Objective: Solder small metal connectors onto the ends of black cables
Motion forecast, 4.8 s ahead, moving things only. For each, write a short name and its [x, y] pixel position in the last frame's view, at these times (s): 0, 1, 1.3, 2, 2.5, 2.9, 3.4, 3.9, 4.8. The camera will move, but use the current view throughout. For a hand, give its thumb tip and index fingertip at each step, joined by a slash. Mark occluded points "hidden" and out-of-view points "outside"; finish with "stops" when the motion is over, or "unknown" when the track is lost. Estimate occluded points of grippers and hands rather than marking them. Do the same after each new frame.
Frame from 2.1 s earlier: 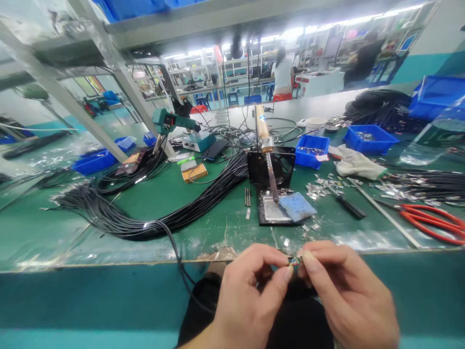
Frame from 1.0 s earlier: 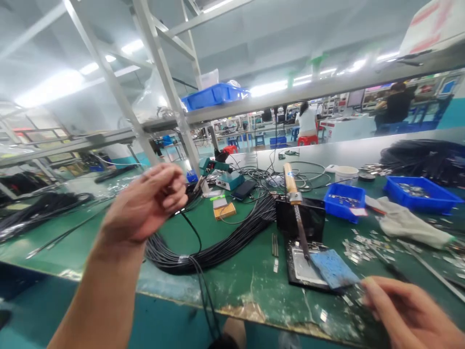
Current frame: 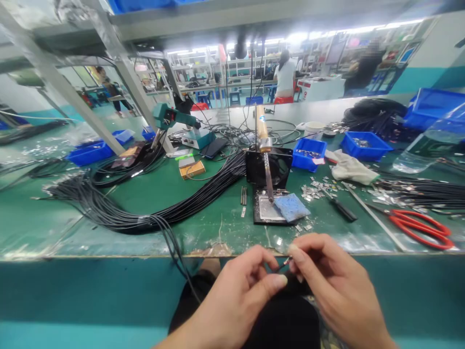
black cable: [280, 268] [282, 257] [281, 249] [272, 230] [271, 216] [269, 210] stops
small metal connector: [288, 260] [290, 257] [287, 249] [277, 231] [275, 216] [273, 211] stops
left hand: [288, 276]/[283, 277] [289, 261]/[283, 263] [286, 248]/[284, 256] [275, 223]/[267, 231] [273, 211]/[265, 218] [272, 204]/[264, 212] stops
right hand: [293, 252]/[294, 256] [295, 252]/[298, 255] [292, 246]/[295, 251] [282, 230]/[283, 232] [284, 224]/[282, 221] [280, 221]/[279, 218] stops

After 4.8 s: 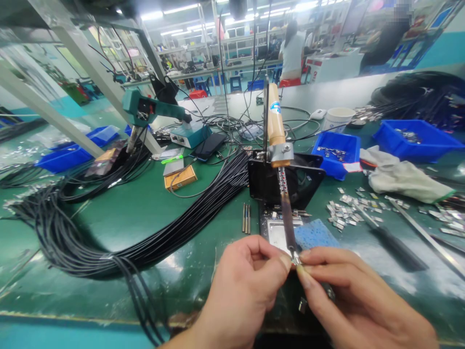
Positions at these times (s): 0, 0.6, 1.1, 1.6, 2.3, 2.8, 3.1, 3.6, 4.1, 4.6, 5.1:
right hand: [306, 280]/[308, 283] [305, 278]/[309, 282] [310, 261]/[311, 271] [299, 257]/[307, 273] [301, 259]/[309, 275] stops

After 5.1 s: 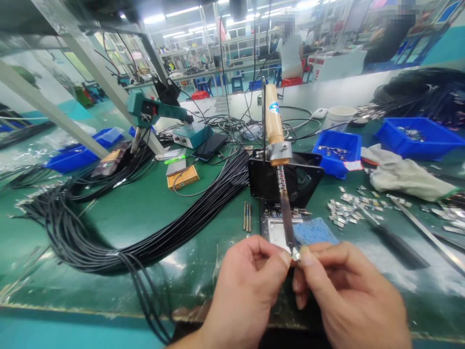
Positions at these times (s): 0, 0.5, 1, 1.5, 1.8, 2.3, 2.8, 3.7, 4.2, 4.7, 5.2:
black cable: [291, 256] [290, 255] [290, 255] [291, 255] [290, 254] [291, 256] [290, 255] [291, 255] [291, 257] [302, 285] [303, 287]
small metal connector: [296, 255] [295, 253] [295, 253] [295, 253] [294, 253] [295, 254] [295, 253] [295, 253] [295, 254] [307, 282] [308, 281]
left hand: [291, 250]/[285, 265] [289, 247]/[283, 261] [290, 249]/[283, 264] [291, 249]/[285, 264] [289, 249]/[286, 264] [290, 248]/[288, 263] [293, 248]/[287, 262] [291, 247]/[288, 265] [296, 250]/[289, 268] [315, 286]/[300, 299] [318, 289]/[301, 300]
right hand: [302, 255]/[307, 272] [301, 255]/[306, 271] [299, 254]/[306, 272] [300, 253]/[306, 272] [301, 253]/[308, 273] [301, 251]/[308, 272] [300, 252]/[307, 273] [301, 249]/[308, 272] [299, 252]/[305, 273] [316, 280]/[325, 295] [315, 274]/[321, 291]

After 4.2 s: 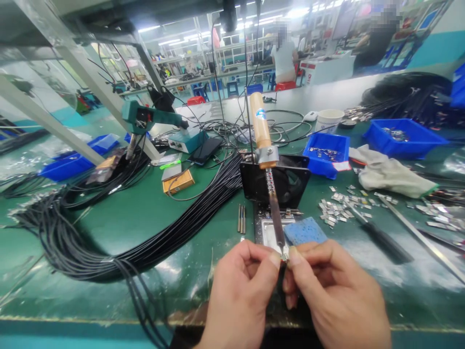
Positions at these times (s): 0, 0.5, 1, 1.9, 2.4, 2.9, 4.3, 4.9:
black cable: [282, 257] [291, 284] [293, 286] [286, 277] [282, 266] [281, 260] stops
small metal connector: [286, 254] [297, 281] [298, 281] [291, 275] [288, 265] [286, 257] stops
left hand: [286, 250]/[280, 268] [302, 284]/[291, 298] [306, 287]/[292, 299] [293, 272]/[285, 288] [289, 264]/[280, 276] [288, 259]/[278, 271] stops
right hand: [289, 252]/[295, 272] [305, 279]/[313, 293] [304, 273]/[310, 289] [296, 275]/[304, 289] [290, 264]/[297, 277] [287, 255]/[297, 271] stops

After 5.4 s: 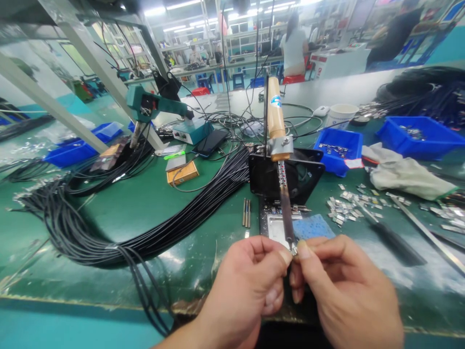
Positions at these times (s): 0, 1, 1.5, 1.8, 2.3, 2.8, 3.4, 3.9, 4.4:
black cable: [291, 252] [293, 267] [291, 262] [290, 256] stops
small metal connector: [294, 249] [298, 266] [296, 260] [294, 253] stops
left hand: [297, 250]/[288, 263] [302, 266]/[290, 278] [296, 259]/[288, 273] [295, 254]/[290, 268] [294, 251]/[290, 265] stops
right hand: [296, 246]/[304, 263] [305, 263]/[313, 272] [300, 259]/[308, 271] [297, 253]/[305, 266] [297, 251]/[306, 263] [298, 251]/[306, 263] stops

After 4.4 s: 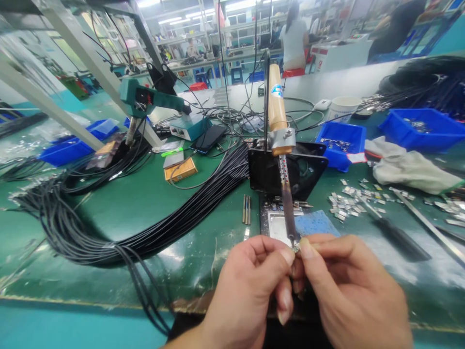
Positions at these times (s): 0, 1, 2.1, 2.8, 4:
black cable: [293, 250] [296, 267] [303, 286] [301, 285] [304, 290]
small metal connector: [296, 247] [300, 263] [304, 275] [302, 273] [305, 280]
left hand: [296, 247]/[292, 262] [301, 266]/[293, 278] [314, 293]/[301, 292] [315, 293]/[302, 289] [311, 296]/[300, 298]
right hand: [302, 251]/[309, 260] [307, 265]/[313, 273] [309, 273]/[315, 284] [302, 267]/[310, 282] [311, 279]/[319, 291]

